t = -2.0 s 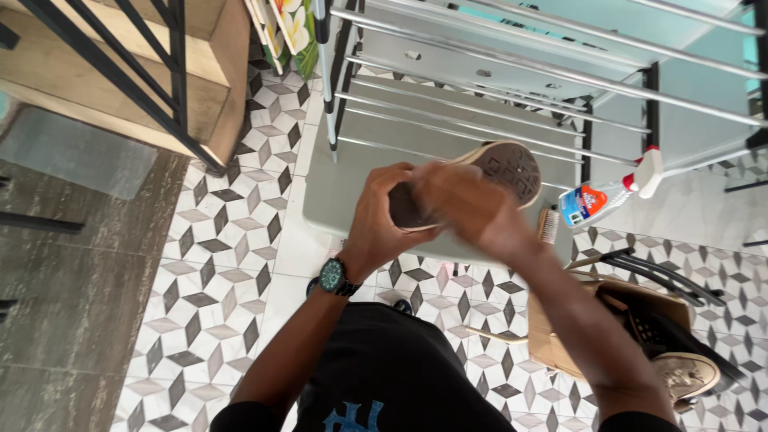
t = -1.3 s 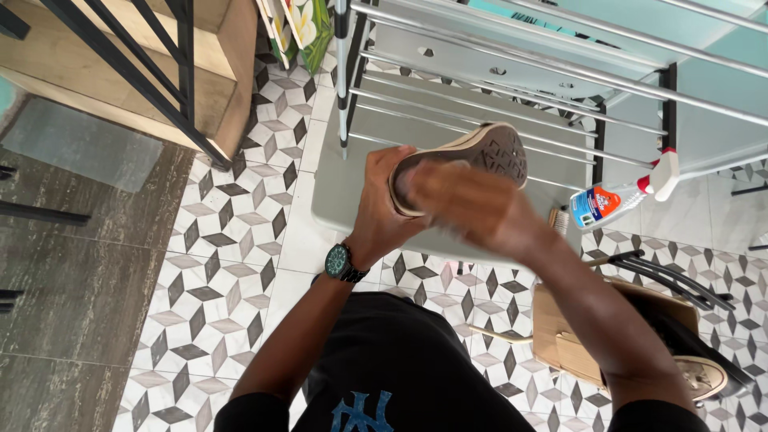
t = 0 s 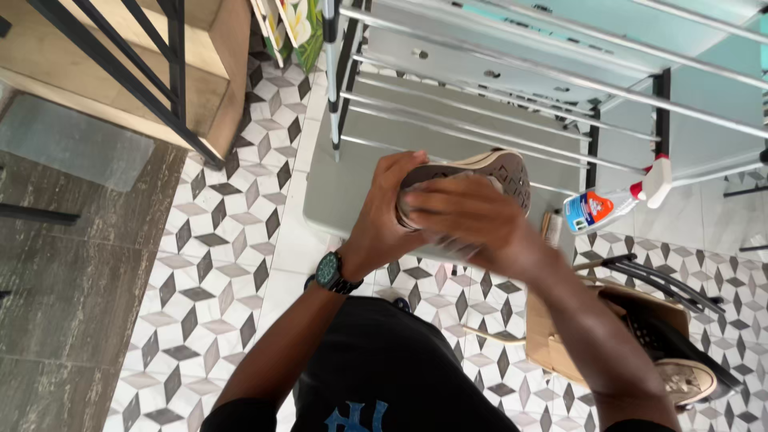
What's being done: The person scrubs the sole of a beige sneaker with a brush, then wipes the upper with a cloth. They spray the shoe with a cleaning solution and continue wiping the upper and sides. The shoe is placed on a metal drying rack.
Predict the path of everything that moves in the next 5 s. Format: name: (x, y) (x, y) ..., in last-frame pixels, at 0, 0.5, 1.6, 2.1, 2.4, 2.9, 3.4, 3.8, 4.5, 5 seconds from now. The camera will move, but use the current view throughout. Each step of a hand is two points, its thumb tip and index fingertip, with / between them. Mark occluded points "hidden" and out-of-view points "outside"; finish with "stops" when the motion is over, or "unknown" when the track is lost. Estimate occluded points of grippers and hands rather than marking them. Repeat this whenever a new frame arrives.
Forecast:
beige sneaker with brown sole: (466, 182) (461, 186) (458, 182) (466, 189) (473, 192) (453, 188) (422, 150) (453, 159) (468, 163) (462, 182)
striped grey-pink cloth: (456, 228) (480, 221) (485, 225) (436, 214) (442, 227) (452, 210) (508, 227) (486, 213) (481, 235) (454, 216)
left hand: (446, 230)/(421, 159) (445, 233)/(416, 156) (445, 230)/(406, 138) (443, 238)/(389, 144) (450, 228)/(395, 145) (435, 226)/(381, 145) (414, 205)/(341, 143) (432, 219)/(381, 169) (428, 223)/(397, 164) (426, 236)/(416, 173)
right hand: (427, 244)/(416, 219) (439, 246)/(431, 227) (475, 227)/(451, 215) (427, 215)/(415, 185) (418, 227)/(399, 214) (431, 216)/(420, 198) (511, 198)/(512, 183) (488, 185)/(487, 172) (472, 226)/(470, 196) (444, 217)/(438, 185)

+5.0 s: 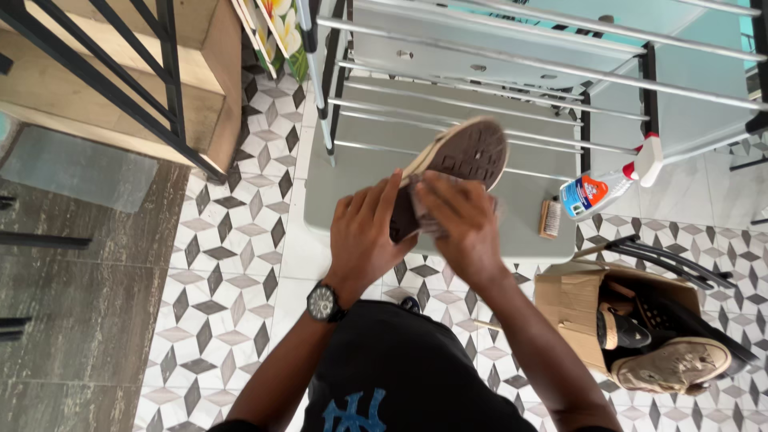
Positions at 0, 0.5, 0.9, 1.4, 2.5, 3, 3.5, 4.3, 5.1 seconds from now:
beige sneaker with brown sole: (444, 175) (444, 175) (443, 172) (447, 172) (442, 170) (433, 157) (452, 167) (452, 171) (437, 180)
striped grey-pink cloth: (439, 211) (437, 212) (452, 188) (451, 233) (442, 203) (462, 195) (446, 228) (428, 233) (456, 219)
left hand: (413, 233)/(396, 171) (413, 237)/(398, 161) (412, 226)/(401, 163) (418, 228)/(406, 158) (413, 223)/(400, 169) (414, 211)/(383, 160) (423, 225)/(414, 172) (427, 206)/(412, 168) (406, 232)/(386, 184)
right hand: (430, 213)/(420, 182) (420, 208)/(414, 183) (434, 193)/(434, 162) (441, 238)/(429, 207) (441, 217)/(447, 178) (448, 198)/(452, 175) (440, 228)/(442, 200) (438, 225)/(432, 202) (459, 209)/(450, 194)

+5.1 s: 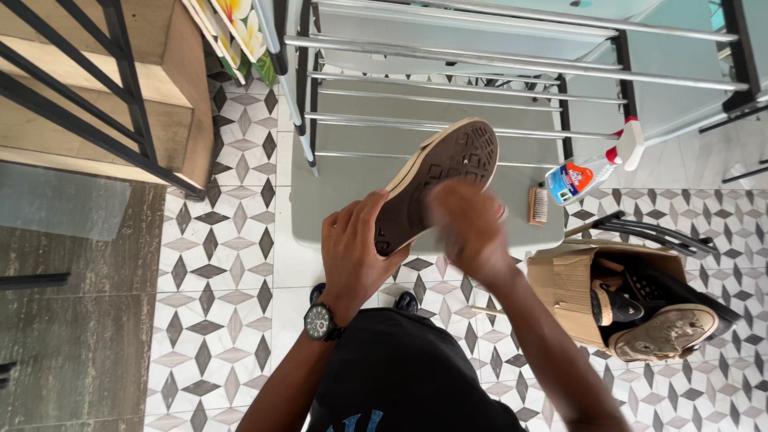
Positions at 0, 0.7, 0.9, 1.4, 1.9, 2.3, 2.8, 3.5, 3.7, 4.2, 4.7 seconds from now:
beige sneaker with brown sole: (432, 184) (426, 201) (424, 204) (432, 204) (451, 190) (446, 195) (440, 184) (447, 178) stops
striped grey-pink cloth: (454, 218) (459, 172) (452, 189) (464, 172) (464, 204) (463, 202) (436, 224) (480, 194) (472, 200) (494, 201) (464, 201)
left hand: (406, 238)/(382, 195) (408, 246)/(387, 200) (407, 245)/(387, 202) (414, 244)/(395, 203) (425, 242)/(411, 193) (428, 242)/(403, 188) (406, 224)/(396, 177) (426, 225)/(403, 173) (426, 222)/(405, 176) (429, 222)/(407, 176) (425, 226)/(412, 184)
right hand: (456, 208)/(446, 194) (466, 181)/(447, 155) (461, 191)/(428, 173) (469, 177)/(454, 145) (440, 203)/(424, 183) (439, 208)/(425, 183) (418, 222)/(397, 216) (444, 195)/(430, 180) (442, 205)/(433, 196) (463, 205)/(450, 195) (438, 199)/(430, 191)

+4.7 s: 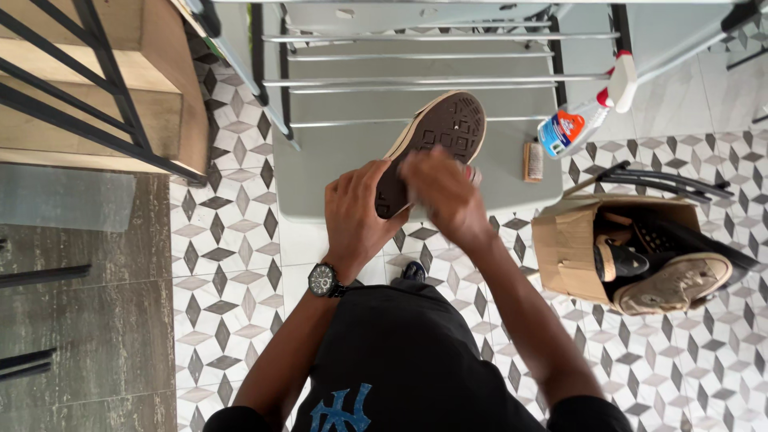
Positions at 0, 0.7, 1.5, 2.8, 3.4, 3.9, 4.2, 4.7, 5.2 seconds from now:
beige sneaker with brown sole: (427, 152) (413, 197) (436, 192) (406, 102) (409, 140) (404, 144) (404, 142) (403, 136) (397, 145)
striped grey-pink cloth: (444, 178) (493, 181) (513, 142) (447, 136) (459, 120) (435, 128) (435, 124) (405, 189) (416, 195)
left hand: (405, 206)/(384, 163) (394, 242)/(365, 213) (397, 214)/(367, 170) (366, 58)/(409, 33) (385, 91)/(420, 87) (378, 76)/(409, 84) (376, 73)/(410, 88) (336, 77)/(381, 80) (324, 84)/(376, 82)
right hand: (418, 177)/(407, 169) (501, 166)/(513, 144) (473, 163)/(506, 93) (397, 166)/(393, 108) (456, 126)/(478, 87) (430, 122)/(429, 104) (425, 112)/(432, 93) (400, 203)/(400, 198) (396, 208)/(406, 202)

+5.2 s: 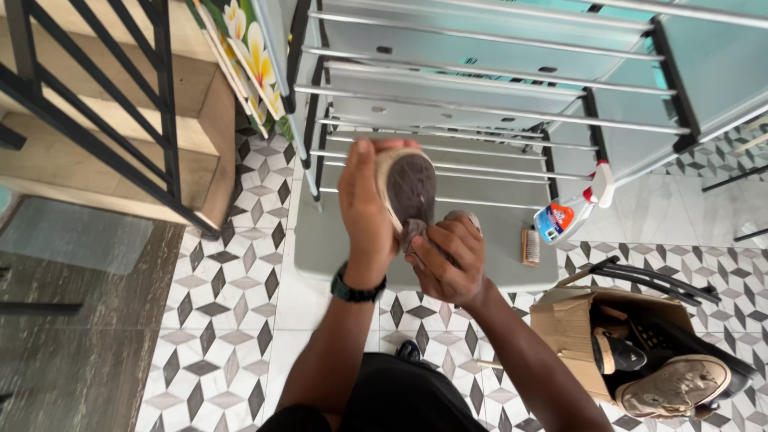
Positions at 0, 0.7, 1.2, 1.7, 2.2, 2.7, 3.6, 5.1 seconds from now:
beige sneaker with brown sole: (408, 196) (410, 196) (412, 206) (399, 206) (382, 196) (391, 208) (393, 196) (386, 188)
striped grey-pink cloth: (420, 238) (425, 235) (456, 182) (429, 179) (393, 194) (417, 184) (405, 217) (398, 237)
left hand: (359, 145)/(396, 149) (365, 149)/(399, 150) (378, 172)/(414, 169) (369, 166)/(402, 162) (361, 162)/(393, 160) (366, 163)/(395, 164) (360, 161)/(387, 160) (338, 158)/(367, 154)
right hand: (402, 249)/(412, 241) (409, 248)/(426, 237) (457, 170)/(456, 149) (434, 179)/(431, 161) (394, 215)/(394, 200) (416, 179)/(417, 166) (411, 230)/(415, 214) (397, 245)/(396, 233)

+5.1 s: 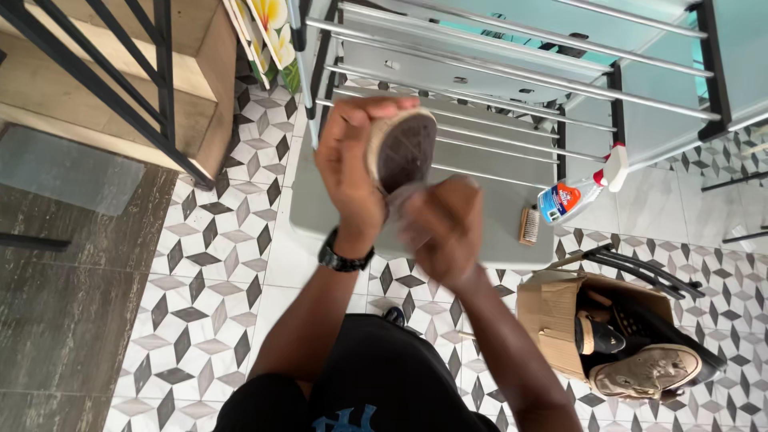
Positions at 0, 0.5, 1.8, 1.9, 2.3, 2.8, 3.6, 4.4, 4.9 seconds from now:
beige sneaker with brown sole: (402, 156) (364, 149) (389, 163) (395, 160) (390, 162) (394, 171) (387, 177) (370, 167) (383, 170)
striped grey-pink cloth: (408, 210) (430, 168) (422, 145) (397, 157) (409, 162) (406, 177) (403, 162) (433, 201) (415, 203)
left hand: (354, 119)/(385, 117) (294, 103)/(317, 103) (365, 123)/(386, 123) (369, 121)/(390, 121) (384, 127)/(397, 128) (371, 130)/(395, 129) (370, 121)/(387, 129) (295, 133)/(328, 127) (320, 125)/(347, 126)
right hand: (406, 218)/(406, 206) (435, 166)/(442, 139) (424, 146)/(430, 123) (394, 179)/(405, 159) (423, 172)/(421, 153) (405, 187)/(417, 170) (406, 156)/(414, 160) (434, 200)/(432, 190) (416, 207)/(414, 191)

